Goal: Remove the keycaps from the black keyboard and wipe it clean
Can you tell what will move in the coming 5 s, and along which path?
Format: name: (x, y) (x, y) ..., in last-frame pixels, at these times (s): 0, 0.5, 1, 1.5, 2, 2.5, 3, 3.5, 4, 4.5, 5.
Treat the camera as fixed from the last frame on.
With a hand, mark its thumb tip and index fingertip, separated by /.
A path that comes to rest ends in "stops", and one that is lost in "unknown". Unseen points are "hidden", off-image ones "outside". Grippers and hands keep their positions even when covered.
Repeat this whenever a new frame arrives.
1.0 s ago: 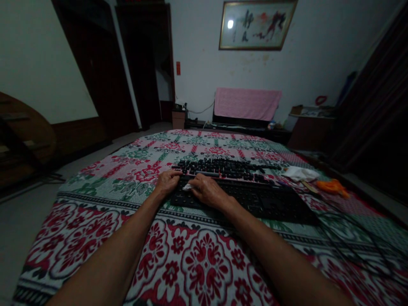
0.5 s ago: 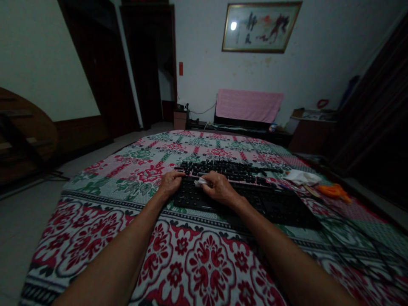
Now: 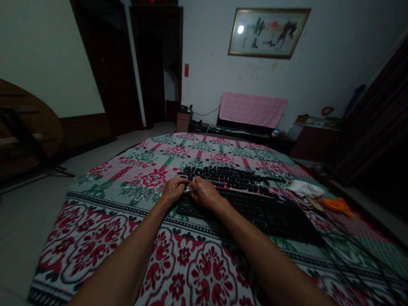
small crumpled white wipe: (189, 188) (203, 193) (217, 187) (200, 192) (214, 184) (211, 191) (208, 191) (205, 186) (196, 183) (206, 180) (205, 184)
right hand: (193, 190)/(191, 189) (209, 196)/(203, 192) (217, 190)/(213, 188) (205, 191)/(199, 190) (215, 188)/(211, 186) (213, 191)/(210, 192) (212, 193)/(209, 193) (210, 189)/(205, 187) (202, 185)/(197, 183) (208, 183)/(205, 181) (207, 186)/(205, 186)

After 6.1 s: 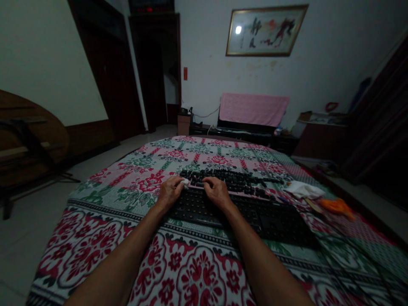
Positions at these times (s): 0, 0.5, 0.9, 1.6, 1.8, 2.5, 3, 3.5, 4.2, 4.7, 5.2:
small crumpled white wipe: (185, 182) (185, 187) (188, 187) (185, 188) (180, 185) (184, 186) (188, 192) (190, 193) (188, 194) (198, 189) (202, 191)
left hand: (184, 183)/(187, 181) (182, 187)/(186, 187) (183, 187)/(188, 185) (181, 189)/(186, 187) (178, 185)/(180, 182) (182, 186)/(183, 185) (183, 192)/(186, 192) (186, 195)/(190, 195) (183, 191)/(188, 191) (197, 190)/(197, 187) (202, 195)/(203, 186)
right hand: (205, 184)/(201, 183) (207, 194)/(203, 193) (208, 194)/(204, 193) (208, 194)/(204, 193) (208, 194)/(203, 193) (208, 194)/(203, 193) (208, 195)/(203, 193) (208, 194)/(204, 193) (208, 194)/(203, 193) (202, 194)/(200, 188) (205, 187)/(201, 190)

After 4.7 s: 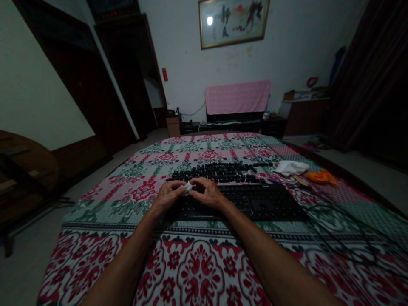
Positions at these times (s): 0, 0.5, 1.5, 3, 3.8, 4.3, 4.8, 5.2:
small crumpled white wipe: (188, 187) (191, 188) (188, 185) (179, 192) (177, 197) (177, 197) (183, 198) (182, 197)
left hand: (187, 188)/(188, 185) (191, 193)/(193, 183) (191, 189)/(189, 184) (174, 194)/(182, 191) (178, 198)/(180, 198) (177, 199)/(180, 198) (180, 198)/(186, 197) (178, 198)/(184, 195)
right hand: (192, 192)/(189, 186) (194, 184)/(191, 188) (189, 191)/(189, 187) (202, 190)/(200, 189) (202, 190)/(200, 190) (202, 190)/(200, 189) (202, 190)/(200, 189) (203, 193)/(200, 191)

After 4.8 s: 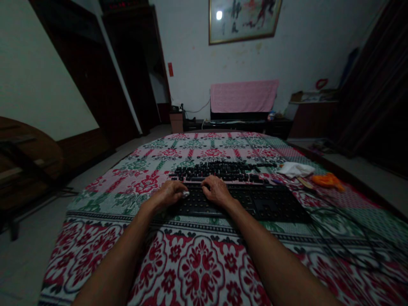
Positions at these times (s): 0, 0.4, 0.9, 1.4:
right hand: (205, 187)/(202, 186) (206, 190)/(203, 187) (211, 198)/(208, 190) (210, 199)/(209, 191)

